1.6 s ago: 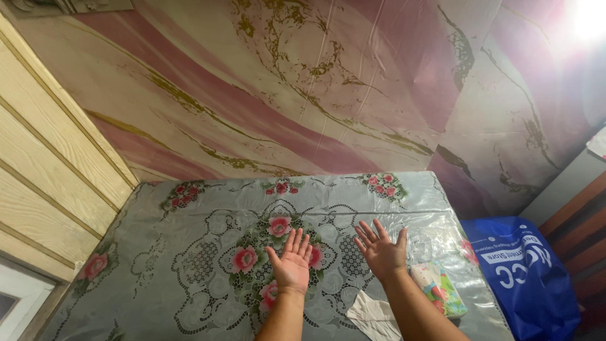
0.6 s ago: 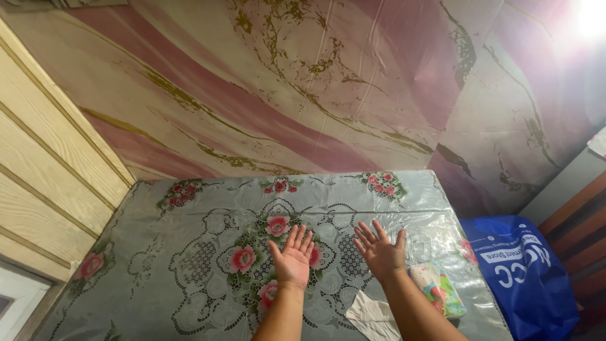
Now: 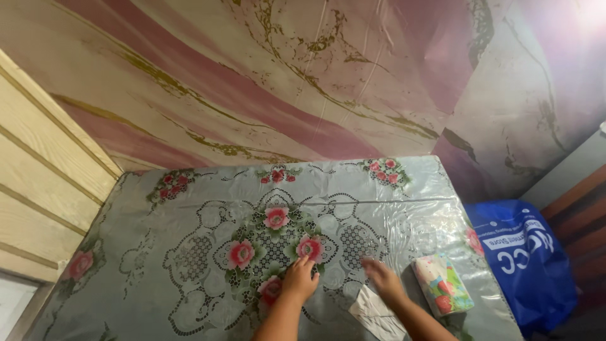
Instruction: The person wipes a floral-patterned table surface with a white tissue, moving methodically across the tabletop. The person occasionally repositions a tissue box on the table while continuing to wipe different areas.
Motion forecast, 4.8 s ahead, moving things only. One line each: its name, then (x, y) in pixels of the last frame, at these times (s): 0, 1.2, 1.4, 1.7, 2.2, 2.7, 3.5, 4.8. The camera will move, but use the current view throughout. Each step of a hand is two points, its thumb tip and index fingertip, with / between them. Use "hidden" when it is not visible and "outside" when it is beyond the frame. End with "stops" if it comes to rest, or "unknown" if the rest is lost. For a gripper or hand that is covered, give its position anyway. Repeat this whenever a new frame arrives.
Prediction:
white tissue: (376, 314) (315, 219) (305, 219) (303, 233) (393, 217) (342, 205) (376, 225) (430, 230)
left hand: (316, 273)/(312, 261) (304, 260)/(297, 247) (301, 260)/(295, 246) (297, 259)/(291, 245) (294, 263)/(289, 250) (293, 264)/(287, 252) (310, 260)/(308, 253) (377, 262)/(373, 253)
right hand: (369, 271)/(363, 260) (307, 245)/(317, 224) (301, 244)/(307, 226) (313, 258)/(305, 249) (406, 215)/(405, 207) (332, 219)/(346, 206) (361, 240)/(375, 225) (426, 239)/(420, 225)

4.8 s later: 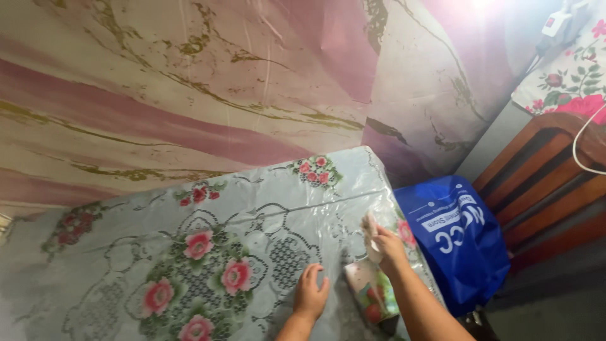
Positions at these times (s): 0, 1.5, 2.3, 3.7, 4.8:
white tissue: (370, 236) (382, 208) (350, 211) (368, 178) (349, 193)
left hand: (326, 277)/(321, 267) (356, 255)/(348, 244) (357, 253)/(351, 243) (357, 235)/(350, 224) (361, 237)/(353, 224)
right hand: (372, 239)/(366, 224) (375, 229)/(380, 206) (365, 228)/(354, 214) (366, 195)/(367, 179) (355, 198)/(347, 191)

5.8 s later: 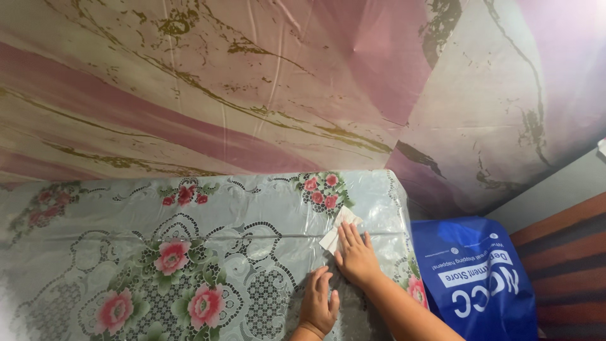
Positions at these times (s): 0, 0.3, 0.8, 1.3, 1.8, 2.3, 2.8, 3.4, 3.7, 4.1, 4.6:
white tissue: (341, 230) (339, 216) (374, 217) (330, 206) (345, 218) (375, 196) (321, 178) (375, 179) (390, 178) (361, 174) (342, 184)
left hand: (334, 292)/(329, 274) (330, 269)/(324, 257) (310, 243)/(302, 232) (309, 243)/(300, 231) (309, 245)/(301, 233) (310, 245)/(302, 233) stops
right hand: (338, 252)/(342, 227) (333, 236)/(340, 212) (366, 237)/(376, 215) (317, 228)/(330, 208) (345, 243)/(342, 221) (356, 210)/(375, 193) (313, 193)/(321, 178) (367, 188)/(371, 176) (384, 186)/(383, 178) (349, 188)/(353, 182) (342, 203)/(336, 189)

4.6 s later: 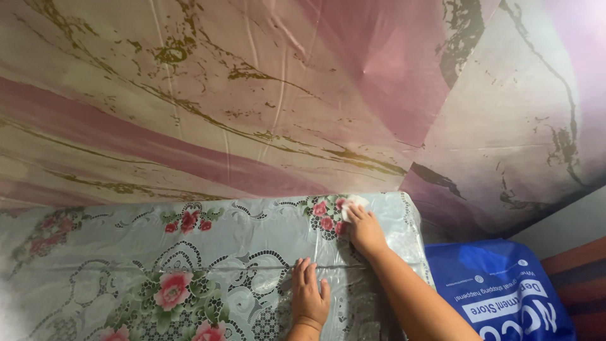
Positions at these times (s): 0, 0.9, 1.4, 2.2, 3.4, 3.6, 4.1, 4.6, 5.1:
white tissue: (354, 207) (372, 213) (365, 217) (371, 203) (359, 222) (388, 213) (326, 245) (318, 256) (350, 250)
left hand: (323, 280)/(313, 264) (325, 280)/(315, 265) (325, 281)/(314, 266) (324, 281)/(314, 265) (321, 279)/(313, 265) (322, 280)/(314, 265) (319, 279)/(311, 262) (262, 287)/(259, 271) (251, 304)/(252, 290)
right hand: (354, 228)/(348, 212) (376, 213)/(381, 209) (358, 240)/(367, 218) (352, 214)/(371, 196) (354, 242)/(362, 220) (380, 233)/(390, 212) (323, 271)/(329, 245) (320, 284)/(323, 256) (329, 271)/(351, 247)

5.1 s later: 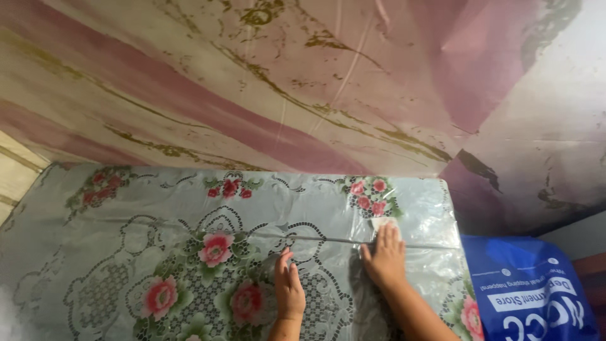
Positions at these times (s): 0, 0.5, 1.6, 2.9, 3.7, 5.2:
white tissue: (384, 226) (310, 218) (331, 227) (263, 210) (377, 207) (360, 181)
left hand: (291, 264)/(291, 252) (266, 272)/(267, 259) (229, 264)/(230, 253) (236, 271)/(237, 258) (242, 228)/(239, 224) (239, 219)/(233, 219)
right hand: (363, 244)/(386, 224) (291, 242)/(311, 217) (318, 243)/(337, 225) (260, 234)/(264, 211) (358, 220)/(378, 206) (350, 193)/(361, 178)

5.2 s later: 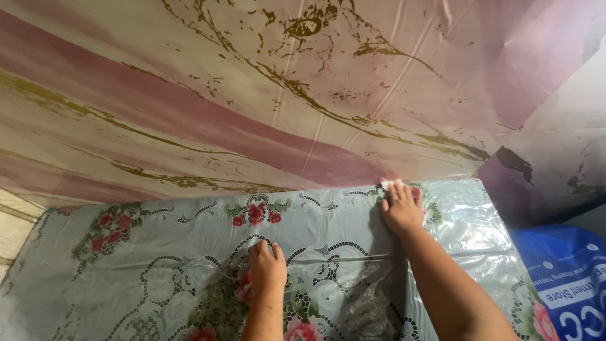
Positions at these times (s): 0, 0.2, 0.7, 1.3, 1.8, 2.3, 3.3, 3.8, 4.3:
white tissue: (393, 187) (420, 187) (398, 197) (281, 228) (293, 231) (354, 236) (329, 266) (393, 262) (388, 261)
left hand: (275, 243)/(267, 243) (276, 244)/(267, 244) (278, 247)/(269, 243) (272, 247)/(264, 236) (266, 251)/(260, 239) (269, 253)/(262, 240) (288, 278)/(283, 267) (292, 283)/(285, 272) (299, 286)/(291, 274)
right hand: (384, 200)/(392, 183) (407, 198)/(421, 183) (381, 211)/(402, 196) (272, 253)/(279, 228) (289, 254)/(295, 230) (339, 256)/(354, 235) (323, 289)/(330, 264) (384, 277)/(395, 256) (366, 270)/(387, 257)

